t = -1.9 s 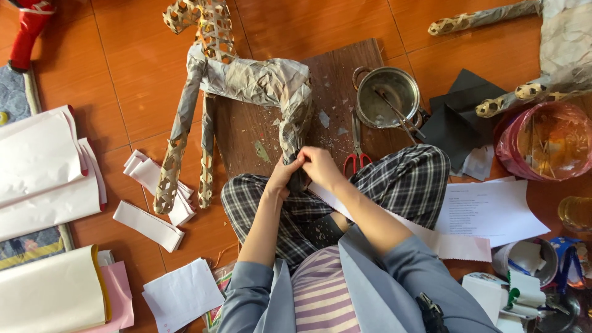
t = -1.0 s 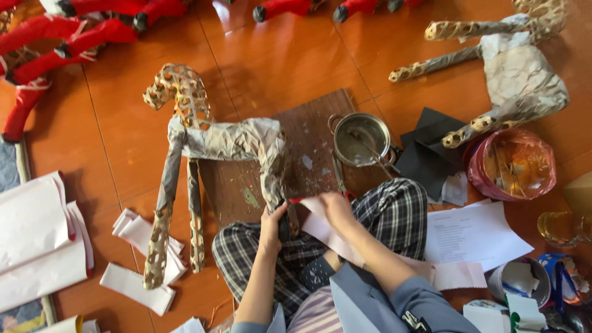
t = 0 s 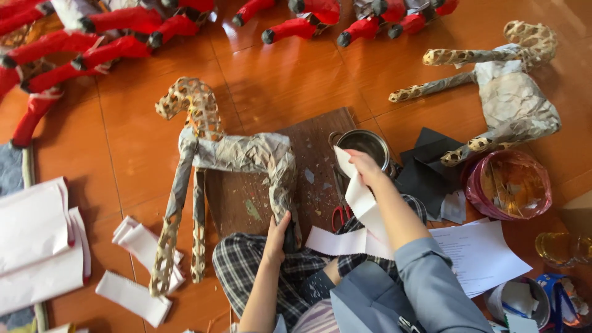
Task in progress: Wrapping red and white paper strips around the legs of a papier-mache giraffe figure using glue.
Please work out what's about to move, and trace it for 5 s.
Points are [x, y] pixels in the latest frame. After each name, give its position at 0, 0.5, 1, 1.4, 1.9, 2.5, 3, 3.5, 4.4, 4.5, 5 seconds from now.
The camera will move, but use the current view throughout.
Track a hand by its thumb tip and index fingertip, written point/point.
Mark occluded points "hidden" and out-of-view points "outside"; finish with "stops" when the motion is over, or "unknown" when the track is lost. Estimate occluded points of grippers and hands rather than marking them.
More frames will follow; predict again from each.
red paper strip with white back: [363, 202] [337, 244] [336, 236] [340, 229] [342, 227] [339, 225] [337, 223] [352, 207] [349, 215] [350, 219] [248, 216]
left hand: [287, 212]/[285, 209] [260, 217]/[275, 207] [268, 230]/[273, 230] [270, 231]/[275, 232] [271, 223]/[278, 226] [298, 237]/[276, 221] [299, 229]/[295, 227] [300, 231]/[294, 228] [282, 225]/[285, 215] [284, 228]/[278, 215] [235, 203]/[199, 202]
right hand: [349, 159]/[341, 150] [295, 232]/[282, 219] [300, 270]/[300, 260] [306, 238]/[303, 236] [305, 226]/[302, 225] [301, 224]/[299, 224] [298, 227]/[296, 233] [406, 195]/[401, 198] [280, 211]/[279, 217] [280, 214]/[278, 218] [279, 218]/[287, 202]

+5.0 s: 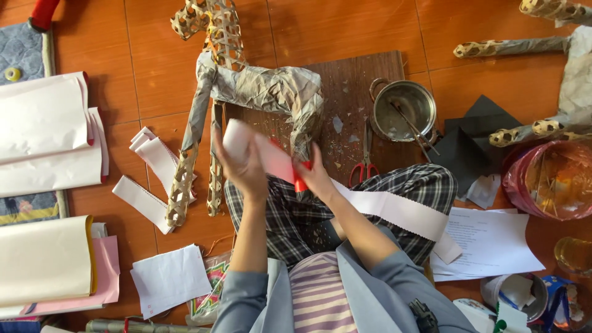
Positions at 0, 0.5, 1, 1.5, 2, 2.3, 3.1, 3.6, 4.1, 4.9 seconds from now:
papier-mache giraffe figure on a bamboo frame: [262, 89] [258, 92] [256, 90] [255, 88] [255, 90] [253, 95] stops
red paper strip with white back: [268, 155] [332, 155] [330, 158] [325, 156] [265, 117] [325, 151] [317, 155] [295, 170] [301, 146] [304, 154]
left hand: [253, 139]/[214, 131] [299, 166]/[280, 147] [309, 170]/[292, 156] [310, 175]/[293, 154] [311, 135]/[312, 115] [300, 160]/[279, 140] [305, 168]/[278, 142] [297, 163]/[269, 138] [307, 147]/[286, 120] [299, 148]/[302, 149]
right hand: [294, 164]/[305, 149] [319, 165]/[317, 165] [318, 174]/[314, 177] [291, 148]/[287, 155] [290, 165]/[300, 143] [314, 155]/[314, 150] [327, 159]/[325, 148] [294, 140]/[282, 149] [309, 145]/[305, 140] [292, 187]/[303, 168]

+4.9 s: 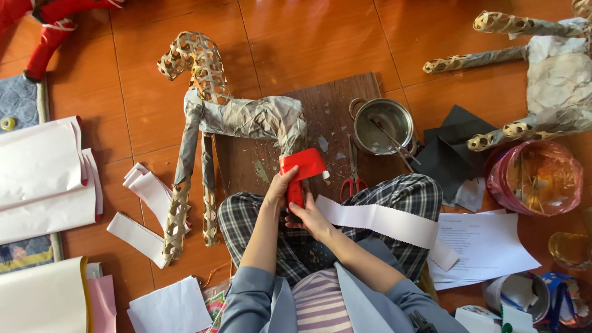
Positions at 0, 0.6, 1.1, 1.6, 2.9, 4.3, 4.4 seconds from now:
red paper strip with white back: [300, 171] [302, 172] [302, 169] [296, 179] [298, 186] [292, 179] [292, 180]
thin wooden glue stick: [396, 142] [396, 142] [396, 142] [396, 142] hidden [308, 163] [307, 153]
left hand: [294, 166]/[298, 167] [302, 172]/[298, 169] [302, 176]/[276, 157] [310, 187]/[284, 161] [291, 147]/[289, 128] [280, 159]/[275, 138] [280, 160]/[275, 139]
right hand: [291, 204]/[300, 185] [290, 203]/[300, 184] [295, 180]/[307, 168] [292, 148]/[288, 159] [397, 141]/[398, 139] [333, 175]/[326, 170] [333, 167]/[326, 160]

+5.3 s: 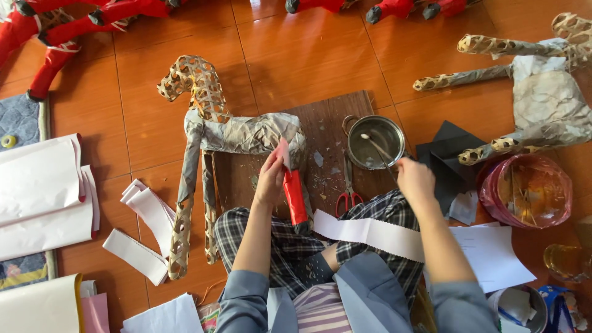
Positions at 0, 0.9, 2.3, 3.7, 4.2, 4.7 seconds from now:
red paper strip with white back: [292, 187] [290, 168] stops
left hand: [280, 160]/[283, 146] [297, 179]/[273, 168] [298, 178]/[281, 165] [300, 180]/[278, 168] [301, 181]/[280, 167] [264, 201]/[241, 185]
right hand: [400, 166]/[398, 163] [306, 146]/[304, 151] [302, 147]/[300, 148] [299, 147]/[297, 149] [305, 141]/[299, 143] [310, 140]/[305, 145]

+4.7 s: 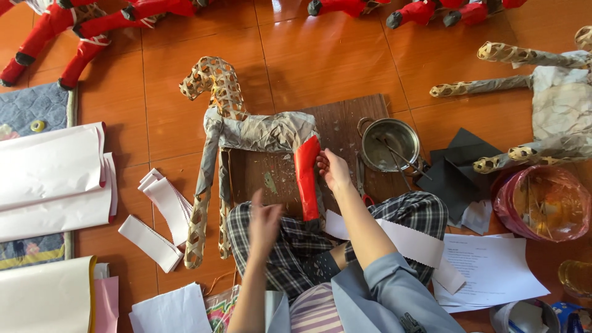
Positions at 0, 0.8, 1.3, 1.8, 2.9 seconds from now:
papier-mache giraffe figure on a bamboo frame: [262, 132] [265, 133] [278, 63] [275, 83] [273, 77]
red paper strip with white back: [307, 176] [306, 175] [335, 86] [335, 96] [335, 96]
black paper sheet: [448, 186] [448, 186] [448, 186] [475, 183] [479, 156]
left hand: [279, 206]/[257, 189] [173, 253]/[188, 237] [206, 147]/[211, 133] [235, 199]/[233, 185] [267, 199]/[269, 194]
right hand: [327, 149]/[321, 154] [328, 153]/[328, 158] [352, 126]/[348, 116] [447, 141]/[453, 146] [506, 155]/[515, 159]

